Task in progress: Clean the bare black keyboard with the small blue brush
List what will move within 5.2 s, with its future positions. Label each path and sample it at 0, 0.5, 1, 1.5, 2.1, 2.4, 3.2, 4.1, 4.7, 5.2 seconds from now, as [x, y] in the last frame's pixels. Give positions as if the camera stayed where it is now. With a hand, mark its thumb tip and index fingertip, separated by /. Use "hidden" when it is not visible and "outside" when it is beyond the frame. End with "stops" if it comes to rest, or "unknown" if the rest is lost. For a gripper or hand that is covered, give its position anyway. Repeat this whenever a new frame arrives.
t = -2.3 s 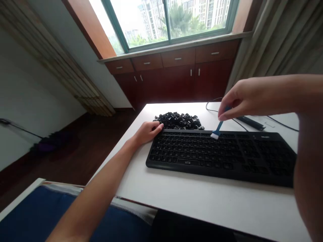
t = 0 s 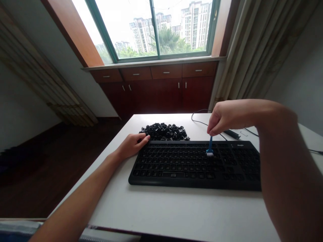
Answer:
small blue brush with white bristles: [211, 141] [212, 144] [211, 142] [211, 147] [210, 143] [213, 148] [212, 145] [212, 146] [214, 146] [216, 146]
right hand: [211, 134]/[211, 135] [215, 139]/[215, 136] [212, 137]/[215, 135] [211, 142]/[214, 139] [212, 142]/[210, 142] [214, 143]/[212, 146] [213, 144]/[211, 146] [213, 145]/[209, 146] [213, 144]/[213, 148] [215, 145]/[212, 147]

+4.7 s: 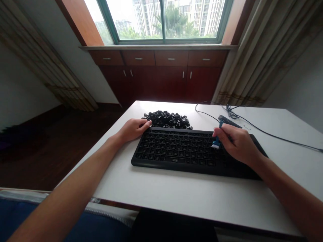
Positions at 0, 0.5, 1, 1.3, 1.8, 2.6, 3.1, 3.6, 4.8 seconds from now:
small blue brush with white bristles: [219, 135] [221, 135] [216, 139] [216, 139] [218, 139] [217, 143] [216, 144] [215, 148] [213, 145]
right hand: [218, 133]/[218, 137] [220, 134]/[216, 136] [215, 140]/[211, 141] [216, 139]/[211, 141] [219, 138]/[218, 143] [218, 141]/[213, 145] [216, 144]/[213, 149] [215, 147]/[212, 153] [212, 149]/[206, 149]

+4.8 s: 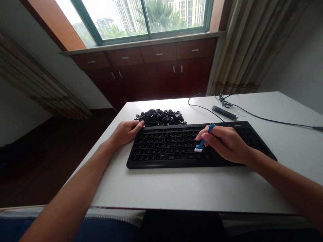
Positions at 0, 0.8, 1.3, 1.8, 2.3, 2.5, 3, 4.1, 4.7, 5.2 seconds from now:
small blue brush with white bristles: [205, 138] [201, 145] [201, 144] [206, 136] [203, 138] [204, 137] [210, 130] [206, 135] [209, 130] [213, 123]
right hand: [205, 141]/[199, 143] [201, 149]/[195, 150] [201, 147]/[195, 149] [205, 139]/[201, 142] [202, 142]/[197, 143] [204, 140]/[199, 141] [209, 132]/[205, 135] [207, 135]/[205, 138] [208, 132]/[206, 134] [213, 124]/[208, 128]

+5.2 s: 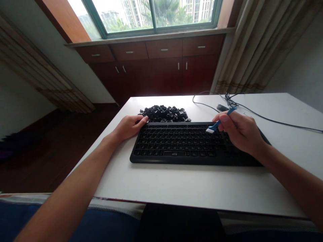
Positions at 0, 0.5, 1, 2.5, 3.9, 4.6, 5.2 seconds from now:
small blue brush with white bristles: [221, 121] [216, 123] [220, 126] [218, 118] [225, 124] [230, 141] [233, 139]
right hand: [220, 122]/[215, 125] [215, 126]/[212, 128] [221, 124]/[218, 129] [219, 119]/[212, 119] [222, 115]/[222, 123] [229, 136]/[224, 140] [230, 135]/[226, 143]

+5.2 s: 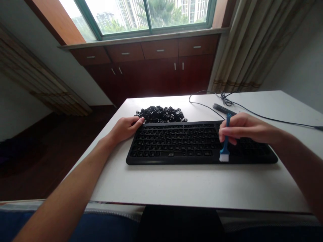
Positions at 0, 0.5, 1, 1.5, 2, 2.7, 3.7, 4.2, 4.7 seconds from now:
small blue brush with white bristles: [227, 137] [218, 124] [218, 116] [214, 119] [212, 120] [217, 120] [218, 118] [214, 111] [213, 114]
right hand: [224, 134]/[221, 141] [219, 123]/[213, 125] [216, 121]/[210, 118] [214, 124]/[207, 121] [212, 124]/[205, 123] [215, 118]/[210, 121] [212, 121]/[206, 116] [215, 118]/[209, 114] [213, 119]/[209, 113]

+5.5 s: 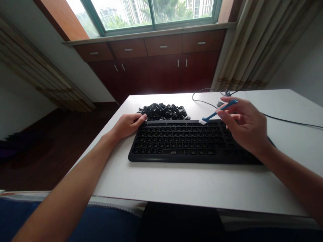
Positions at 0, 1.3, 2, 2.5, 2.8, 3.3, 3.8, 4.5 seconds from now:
small blue brush with white bristles: [218, 112] [207, 122] [207, 120] [205, 122] [205, 122] [204, 122] [203, 123] [202, 126]
right hand: [220, 116]/[221, 101] [209, 128]/[208, 126] [207, 125]/[207, 120] [206, 126]/[205, 122] [205, 127]/[205, 122] [205, 126]/[204, 121] [205, 127]/[204, 123] [205, 130]/[202, 126]

